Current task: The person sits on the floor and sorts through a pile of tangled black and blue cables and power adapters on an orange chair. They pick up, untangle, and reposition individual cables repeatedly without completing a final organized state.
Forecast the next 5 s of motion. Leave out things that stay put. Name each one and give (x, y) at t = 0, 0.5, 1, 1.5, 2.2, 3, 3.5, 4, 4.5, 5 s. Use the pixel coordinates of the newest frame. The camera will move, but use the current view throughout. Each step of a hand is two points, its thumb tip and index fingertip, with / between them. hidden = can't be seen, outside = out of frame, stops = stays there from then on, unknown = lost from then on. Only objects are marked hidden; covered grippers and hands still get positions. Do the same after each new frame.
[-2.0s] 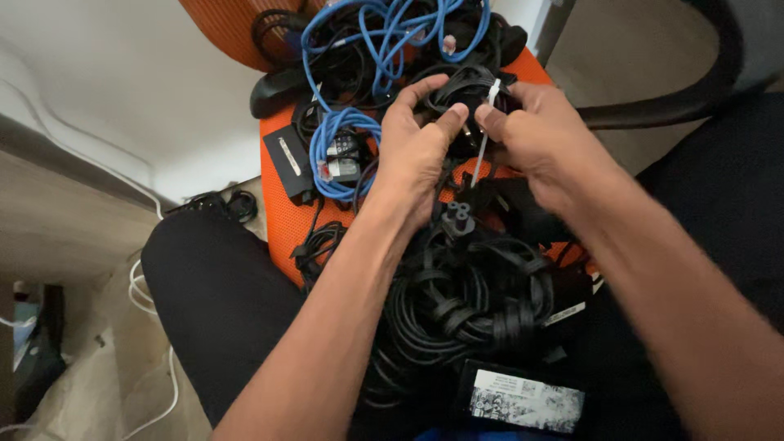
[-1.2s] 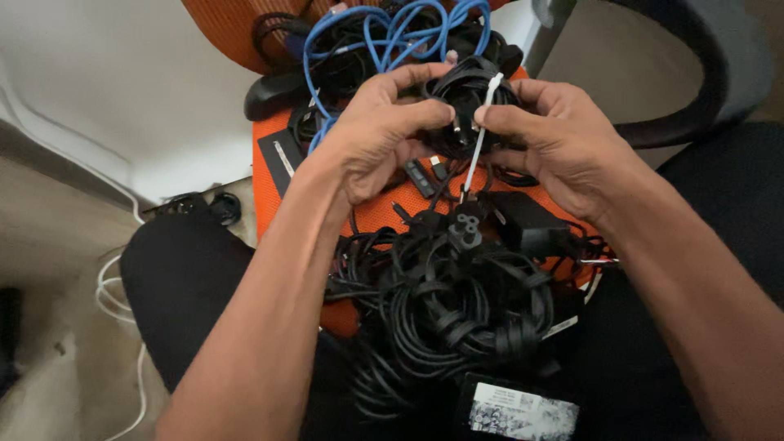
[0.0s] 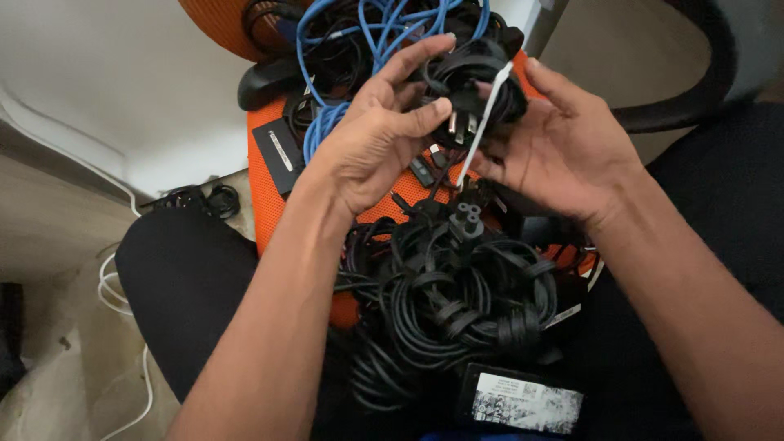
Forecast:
coiled black power cord with white zip tie: (472, 91) (477, 105) (468, 100) (469, 91) (486, 67) (480, 62) (472, 76) (458, 94) (446, 85) (461, 84)
left hand: (450, 111)/(448, 39) (493, 104)/(461, 69) (498, 112)/(469, 56) (498, 106)/(474, 49) (450, 66)/(477, 78) (440, 67)/(450, 68) (466, 115)/(422, 47) (483, 108)/(475, 79) (464, 107)/(463, 69) (478, 110)/(476, 68)
right hand: (521, 73)/(479, 88) (503, 87)/(490, 97) (493, 87)/(478, 92) (494, 88)/(483, 84) (529, 39)/(490, 49) (511, 44)/(497, 41) (504, 65)/(495, 61) (488, 68)/(472, 72) (482, 53)/(466, 58) (501, 50)/(483, 61)

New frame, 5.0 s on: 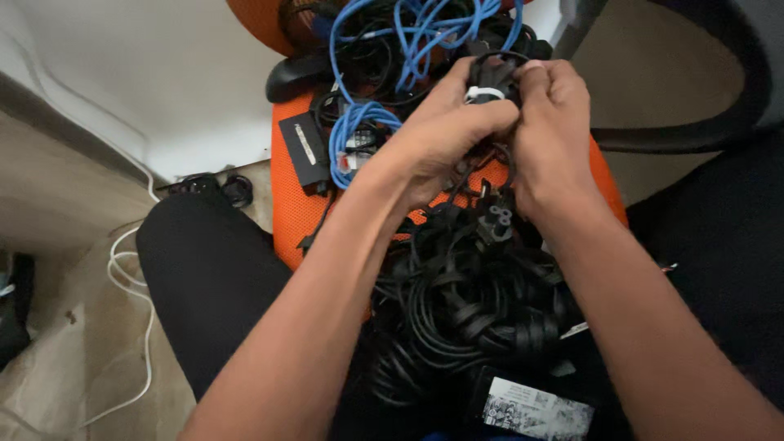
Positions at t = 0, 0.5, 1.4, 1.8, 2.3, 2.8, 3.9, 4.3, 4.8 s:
coiled black power cord with white zip tie: (492, 91) (466, 83) (464, 107) (453, 122) (456, 94) (467, 86) (495, 65) (483, 90) (490, 91)
left hand: (511, 117)/(510, 76) (487, 108)/(470, 44) (478, 149)/(442, 96) (432, 117)/(418, 66) (447, 81)/(443, 17) (465, 87)/(488, 9) (400, 75)/(414, 38) (503, 47)/(494, 52) (468, 52)/(477, 52)
right hand: (536, 60)/(516, 71) (493, 66)/(480, 88) (520, 47)/(525, 31) (481, 90)/(496, 47) (486, 88)/(490, 49) (468, 89)/(463, 94) (530, 40)/(515, 30) (506, 78)/(498, 62) (535, 51)/(529, 52)

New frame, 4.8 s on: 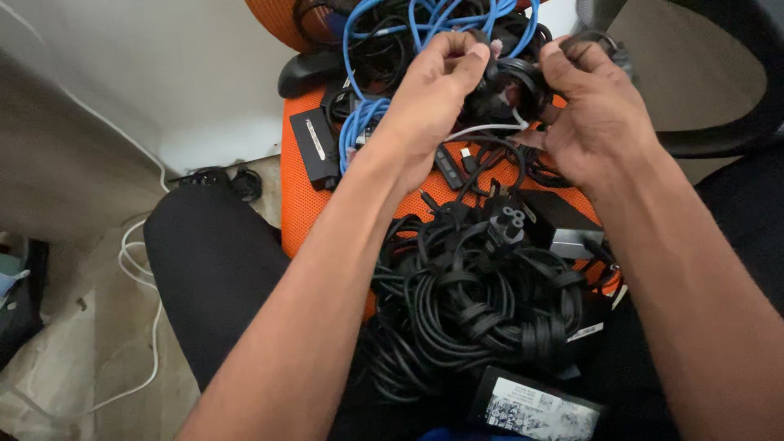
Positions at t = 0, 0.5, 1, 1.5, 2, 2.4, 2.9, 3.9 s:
coiled black power cord with white zip tie: (505, 88) (505, 85) (472, 97) (480, 109) (467, 77) (432, 74) (462, 75) (468, 63)
left hand: (483, 49)/(492, 49) (517, 113)/(515, 37) (470, 78)/(454, 74) (463, 75)/(474, 93) (459, 43)/(464, 67) (423, 45)/(425, 56) (452, 41)/(448, 45) (452, 37)/(465, 35)
right hand: (552, 47)/(546, 49) (549, 25)/(525, 62) (533, 52)/(519, 41) (481, 103)/(485, 88) (597, 35)/(527, 47) (545, 35)/(555, 38) (510, 77)/(501, 59) (509, 68)/(512, 74)

